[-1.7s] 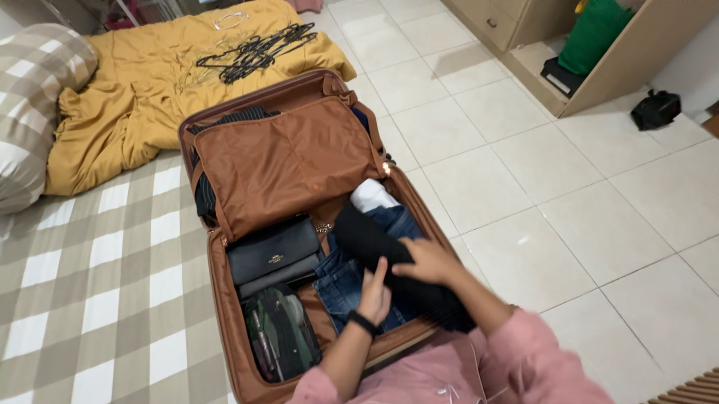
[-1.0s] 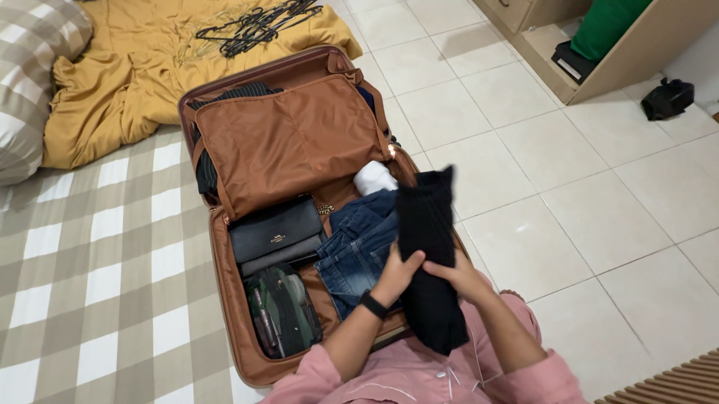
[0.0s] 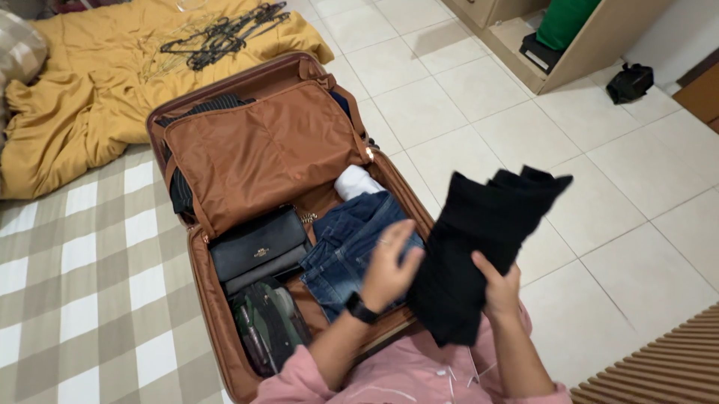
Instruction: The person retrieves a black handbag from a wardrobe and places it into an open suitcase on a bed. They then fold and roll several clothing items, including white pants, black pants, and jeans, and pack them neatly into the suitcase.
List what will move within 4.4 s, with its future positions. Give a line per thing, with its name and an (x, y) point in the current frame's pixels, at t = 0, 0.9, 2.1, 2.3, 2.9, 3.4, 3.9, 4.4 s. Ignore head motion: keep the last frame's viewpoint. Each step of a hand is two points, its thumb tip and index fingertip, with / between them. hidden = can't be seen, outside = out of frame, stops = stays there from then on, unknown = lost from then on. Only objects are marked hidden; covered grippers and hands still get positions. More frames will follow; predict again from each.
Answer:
rolled black pants: (477, 249) (466, 266) (502, 271) (507, 253) (339, 230) (356, 239) stops
blue jeans: (354, 252) (354, 252) (369, 270) (357, 271) (157, 273) (182, 260) (199, 264) (199, 264)
left hand: (417, 247)/(407, 219) (444, 262)/(443, 229) (366, 257)/(350, 234) (338, 265)/(319, 247) (120, 325)/(109, 315) (154, 299)/(143, 291) (172, 282)/(125, 294) (358, 260)/(331, 200)
right hand: (476, 257)/(480, 243) (454, 286)/(457, 251) (493, 283)/(493, 256) (497, 262)/(501, 237) (329, 230)/(358, 213) (349, 228)/(371, 228) (339, 226)/(363, 217) (349, 242)/(363, 209)

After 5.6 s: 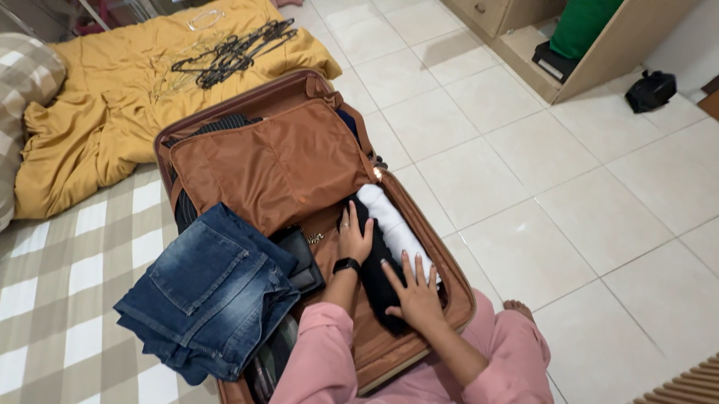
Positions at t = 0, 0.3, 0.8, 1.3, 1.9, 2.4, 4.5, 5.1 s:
rolled black pants: (376, 265) (378, 263) (374, 263) (368, 259) (365, 260) (371, 260) (343, 288) (343, 288)
left hand: (371, 219)/(350, 199) (370, 216)/(351, 195) (362, 221)/(346, 203) (356, 232)/(341, 216) (370, 243)/(350, 224) (375, 237)/(361, 218) (292, 317)/(259, 267) (263, 293)/(259, 267)
right hand: (387, 312)/(383, 262) (388, 307)/(371, 276) (377, 311)/(367, 278) (371, 307)/(363, 277) (377, 288)/(375, 262) (382, 309)/(384, 272) outside outside

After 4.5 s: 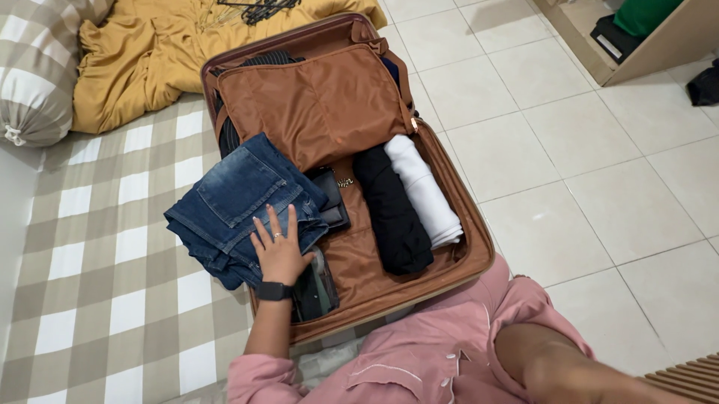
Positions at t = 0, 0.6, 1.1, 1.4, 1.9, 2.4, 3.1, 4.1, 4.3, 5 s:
blue jeans: (244, 211) (243, 209) (247, 188) (261, 166) (267, 116) (299, 180) (338, 219) (331, 222) (333, 220) (263, 200)
left hand: (316, 257)/(290, 205) (291, 231)/(289, 206) (176, 147)/(172, 115) (185, 97)/(209, 57) (148, 40)/outside outside (225, 236)/(212, 217) unknown
right hand: outside (443, 373)/(438, 358) (444, 242)/(425, 232) (364, 220)/(362, 206) (307, 192)/(314, 177) (525, 128)/(525, 131) (486, 189)/(494, 205) (460, 204)/(452, 213) (478, 193)/(468, 192) (315, 290)/(287, 255)

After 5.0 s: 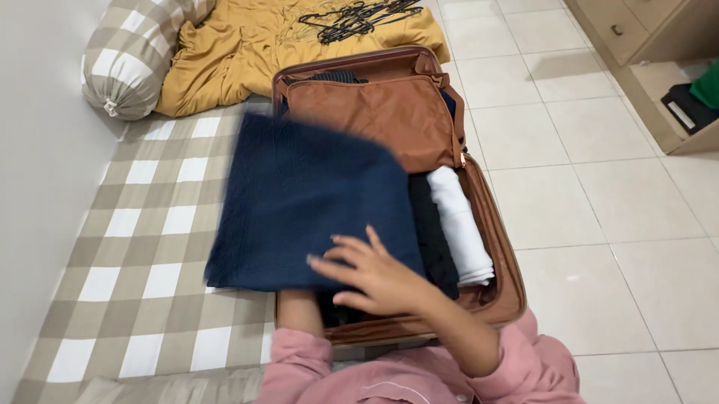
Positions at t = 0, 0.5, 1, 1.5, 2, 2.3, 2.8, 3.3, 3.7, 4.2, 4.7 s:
blue jeans: (315, 208) (310, 237) (313, 242) (299, 243) (360, 204) (401, 220) (405, 216) (406, 218) (404, 222) (403, 214) (400, 213)
left hand: (292, 187)/(311, 174) (193, 215)/(222, 194) (198, 284)/(236, 285) (198, 266)/(199, 259) (245, 116)/(237, 95) (330, 122)/(327, 103) (410, 318)/(423, 289) (408, 320)/(412, 307) (418, 324)/(405, 312) (393, 309)/(383, 301) (414, 308)/(422, 284)
right hand: (344, 302)/(325, 263) (397, 250)/(414, 232) (385, 235)/(390, 232) (373, 246)/(369, 222) (451, 277)/(451, 257) (415, 294)/(409, 298) (441, 296)/(426, 302) (441, 323)/(449, 310) (446, 317)/(457, 296) (436, 290)/(459, 278) (429, 274)/(448, 272)

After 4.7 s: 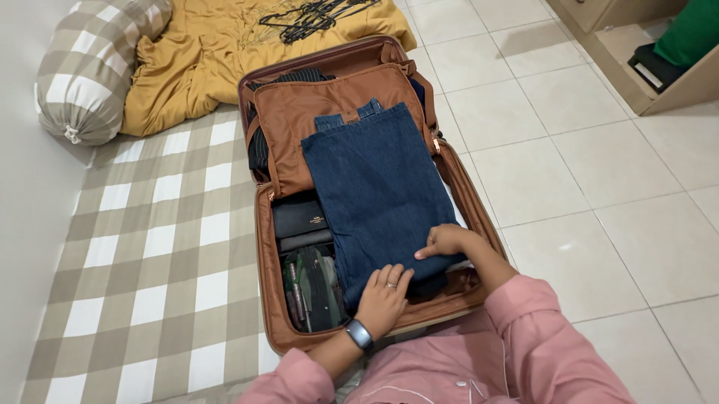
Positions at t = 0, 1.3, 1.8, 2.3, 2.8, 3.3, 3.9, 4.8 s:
blue jeans: (382, 204) (377, 197) (376, 192) (375, 185) (370, 186) (375, 180) (368, 180) (381, 206)
left hand: (404, 296)/(410, 272) (395, 282)/(385, 258) (386, 274)/(367, 258) (375, 250)/(365, 253) (376, 258)/(364, 230) (367, 249)/(362, 236) (365, 246)/(358, 225) (393, 275)/(388, 236)
right hand: (417, 261)/(435, 257) (421, 274)/(427, 248) (416, 255)/(420, 239) (414, 257)/(420, 220) (404, 246)/(419, 221) (407, 224)/(422, 214) (427, 229)/(415, 206) (440, 251)/(421, 232)

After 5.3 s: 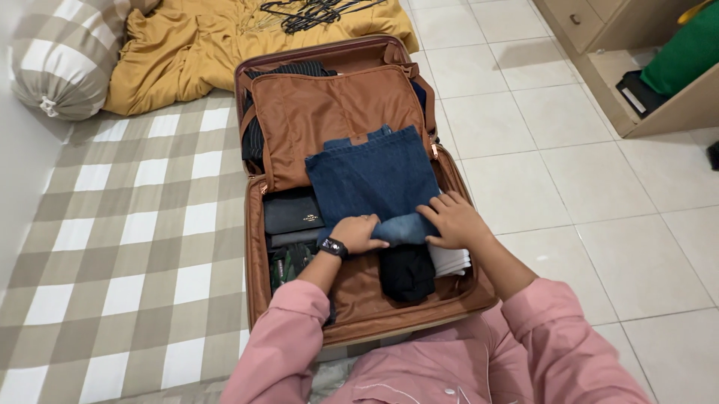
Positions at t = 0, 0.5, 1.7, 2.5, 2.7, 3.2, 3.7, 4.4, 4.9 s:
blue jeans: (379, 196) (380, 196) (389, 210) (394, 200) (394, 199) (386, 191) (391, 175) (393, 179) (397, 187)
left hand: (387, 245)/(375, 225) (391, 237)/(377, 220) (402, 262)/(395, 218) (404, 234)/(395, 208) (404, 231)/(396, 206) (406, 238)/(401, 197) (406, 202)/(393, 186) (401, 198)/(392, 183) (395, 207)/(390, 197)
right hand: (428, 239)/(419, 207) (417, 234)/(397, 206) (406, 242)/(419, 222) (423, 244)/(414, 205) (423, 244)/(415, 202) (420, 229)/(413, 196) (427, 202)/(428, 174) (412, 207)/(416, 197) (453, 201)/(424, 189)

